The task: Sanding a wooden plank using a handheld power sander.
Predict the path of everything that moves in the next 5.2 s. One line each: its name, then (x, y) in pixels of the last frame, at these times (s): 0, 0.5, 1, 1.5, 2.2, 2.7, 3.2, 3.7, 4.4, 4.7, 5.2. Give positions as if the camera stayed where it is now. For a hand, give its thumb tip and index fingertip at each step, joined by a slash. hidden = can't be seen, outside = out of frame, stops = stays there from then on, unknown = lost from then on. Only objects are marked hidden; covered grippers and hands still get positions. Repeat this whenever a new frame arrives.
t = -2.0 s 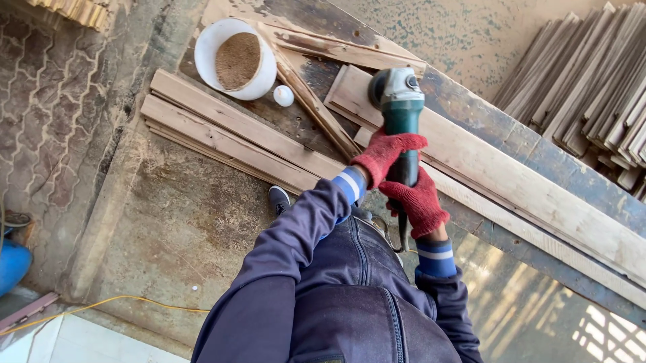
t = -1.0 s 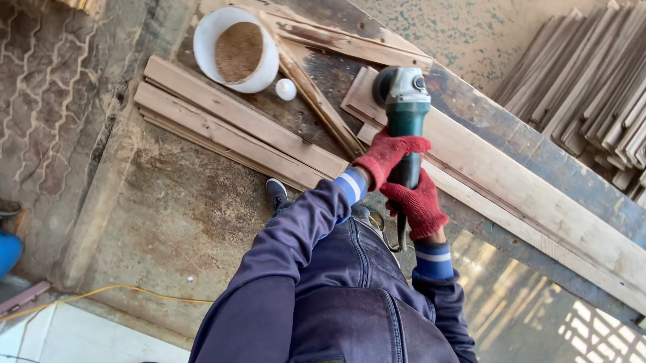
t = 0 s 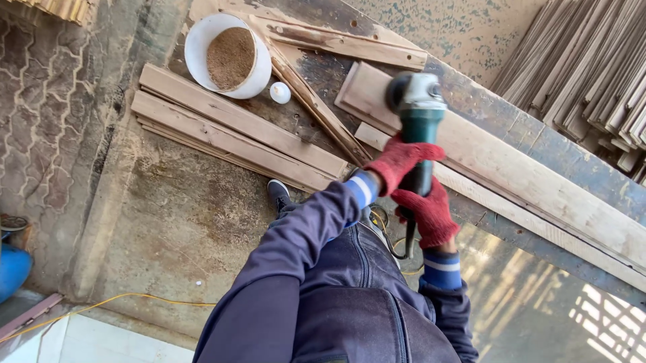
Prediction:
green handheld power sander: (419, 129) (434, 142) (401, 142) (383, 137) (461, 170) (403, 120) (370, 109) (373, 118) (464, 170) (412, 148) (471, 172)
left hand: (440, 151)/(426, 138) (452, 168)/(436, 152) (422, 167)/(408, 152) (406, 159)/(392, 146) (471, 195)/(459, 174) (425, 143)/(410, 132) (397, 127)/(386, 122) (404, 139)/(384, 127) (469, 196)/(458, 180) (428, 175)/(414, 159) (479, 199)/(466, 180)
right hand: (391, 192)/(410, 186) (401, 203)/(420, 199) (373, 206)/(394, 199) (362, 202)/(382, 194) (419, 211)/(434, 212) (381, 182)/(399, 173) (356, 172)/(373, 158) (363, 180)/(379, 162) (423, 215)/(436, 212) (388, 204)/(402, 193) (432, 216)/(445, 214)

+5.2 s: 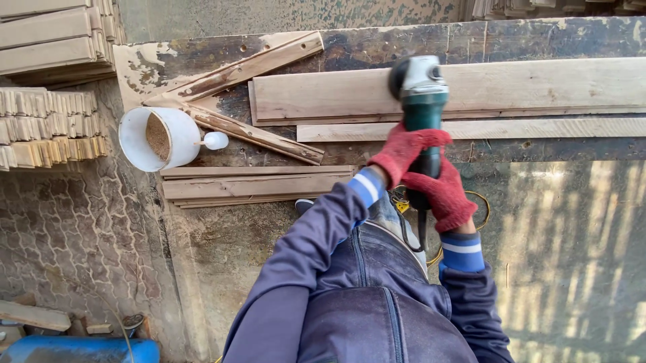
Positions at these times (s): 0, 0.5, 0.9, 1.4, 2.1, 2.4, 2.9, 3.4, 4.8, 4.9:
green handheld power sander: (422, 115) (390, 109) (306, 104) (343, 104) (385, 111) (310, 121) (393, 108) (441, 109) (440, 121) (434, 121)
left hand: (445, 137)/(430, 123) (414, 127)/(400, 116) (340, 111)/(327, 107) (372, 118)/(360, 110) (412, 131)/(397, 119) (343, 129)/(331, 123) (421, 128)/(405, 116) (467, 128)/(447, 119) (477, 127)/(454, 124) (471, 129)/(451, 128)
right hand: (399, 179)/(416, 169) (373, 174)/(393, 161) (307, 173)/(326, 152) (340, 176)/(357, 157) (377, 177)/(395, 163) (316, 189)/(330, 168) (383, 178)/(398, 162) (428, 177)/(443, 164) (455, 187)/(466, 166) (453, 187)/(465, 166)

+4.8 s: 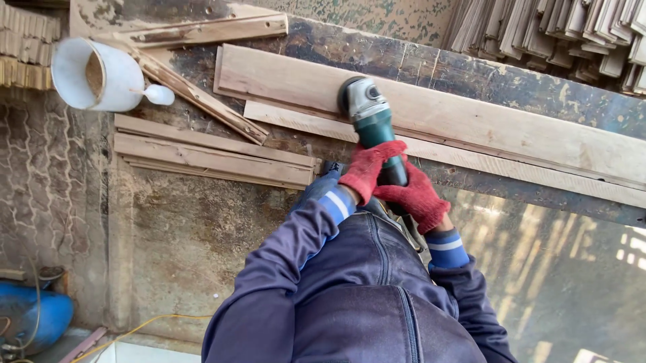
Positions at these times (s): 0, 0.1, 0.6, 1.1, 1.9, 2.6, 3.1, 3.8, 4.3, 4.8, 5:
green handheld power sander: (376, 131) (371, 130) (448, 153) (357, 108) (438, 130) (340, 97) (482, 147) (524, 278) (529, 288) (536, 214) (509, 181)
long wide wooden plank: (444, 115) (444, 115) (444, 115) (444, 115) (444, 115) (444, 115) (444, 115) (422, 84) (436, 116) (432, 107) (420, 103)
left hand: (405, 144)/(390, 138) (401, 145)/(387, 141) (467, 178)/(453, 164) (388, 118)/(371, 118) (461, 153)/(444, 139) (371, 108)/(356, 108) (496, 177)/(480, 158) (452, 117)/(464, 56) (454, 145)/(479, 99) (250, 101)/(227, 78) (235, 103)/(221, 93)
right hand: (373, 193)/(389, 178) (371, 193)/(389, 177) (416, 207)/(431, 204) (353, 168)/(372, 154) (413, 185)/(427, 183) (335, 160)/(355, 144) (438, 197)/(453, 195) (471, 284)/(494, 263) (480, 293)/(499, 272) (493, 251)/(500, 214) (472, 221)/(476, 185)

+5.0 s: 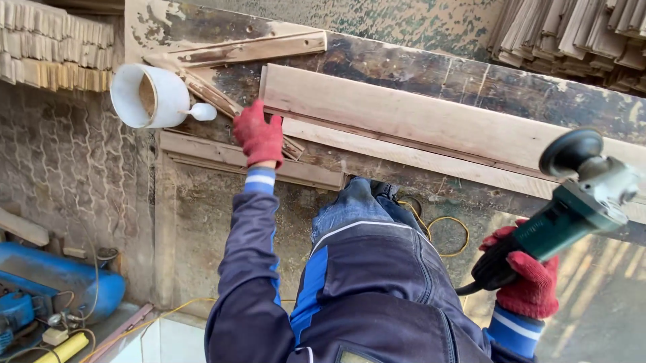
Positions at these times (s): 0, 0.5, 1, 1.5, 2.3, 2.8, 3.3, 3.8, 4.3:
green handheld power sander: (560, 222) (490, 193) (439, 163) (457, 159) (477, 151) (451, 156) (478, 179) (461, 179) (419, 170)
long wide wooden plank: (464, 129) (482, 122) stops
left hand: (274, 117)/(261, 108) (301, 115)/(273, 94) (463, 181)/(456, 165) (475, 179)/(466, 164) (497, 174)/(487, 157) (470, 173)/(463, 159) (482, 200)/(489, 180) (467, 203)/(474, 193) (436, 188)/(435, 172)
right hand: (514, 261)/(521, 220) (452, 235)/(462, 207) (403, 204)/(427, 185) (422, 205)/(443, 187) (436, 194)/(458, 182) (416, 202)/(437, 181) (435, 221)/(458, 207) (423, 220)/(447, 198) (396, 217)/(409, 190)

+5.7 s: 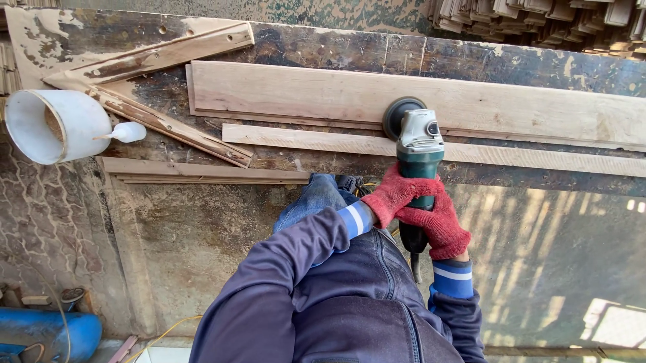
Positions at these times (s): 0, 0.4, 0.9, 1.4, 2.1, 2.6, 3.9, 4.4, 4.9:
green handheld power sander: (418, 167) (421, 161) (408, 145) (433, 160) (329, 147) (405, 156) (438, 137) (443, 163) (495, 304)
long wide wooden plank: (424, 101) (424, 101) (424, 101) (424, 101) (424, 101) (424, 101) (424, 101) (424, 101) (452, 64)
left hand: (424, 166)/(443, 167) (439, 173)/(433, 154) (436, 163)/(423, 145) (445, 186)/(448, 169) (352, 157)/(354, 148) (421, 171)/(418, 158) (454, 157)/(444, 139) (354, 113)/(346, 68) (409, 99)/(442, 19)
right hand: (394, 210)/(414, 182) (392, 208)/(411, 180) (384, 199)/(398, 170) (405, 206)/(424, 182) (319, 204)/(323, 168) (376, 204)/(396, 178) (407, 186)/(427, 169) (397, 220)/(415, 179) (446, 320)/(463, 292)

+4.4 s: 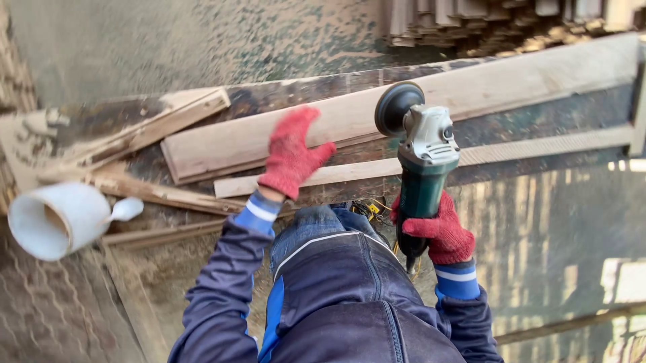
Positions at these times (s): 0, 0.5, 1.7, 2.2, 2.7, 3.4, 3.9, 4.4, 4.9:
green handheld power sander: (423, 175) (504, 293) (579, 334) (595, 310) (611, 287) (600, 311) (595, 293) (545, 275) (528, 304)
long wide wooden plank: (404, 103) (361, 87) outside (445, 72) (423, 117) (426, 124) (403, 119) (434, 123) (423, 124)
left hand: (333, 146)/(318, 109) (381, 121)/(392, 49) outside (521, 109)/(518, 104) (461, 134)/(449, 125) (384, 140)/(384, 140) (168, 138)/(149, 155) (209, 119)/(157, 125) (429, 118)/(424, 97)
right hand: (394, 235)/(402, 193) (462, 319)/(472, 287) (540, 349)/(548, 318) unknown

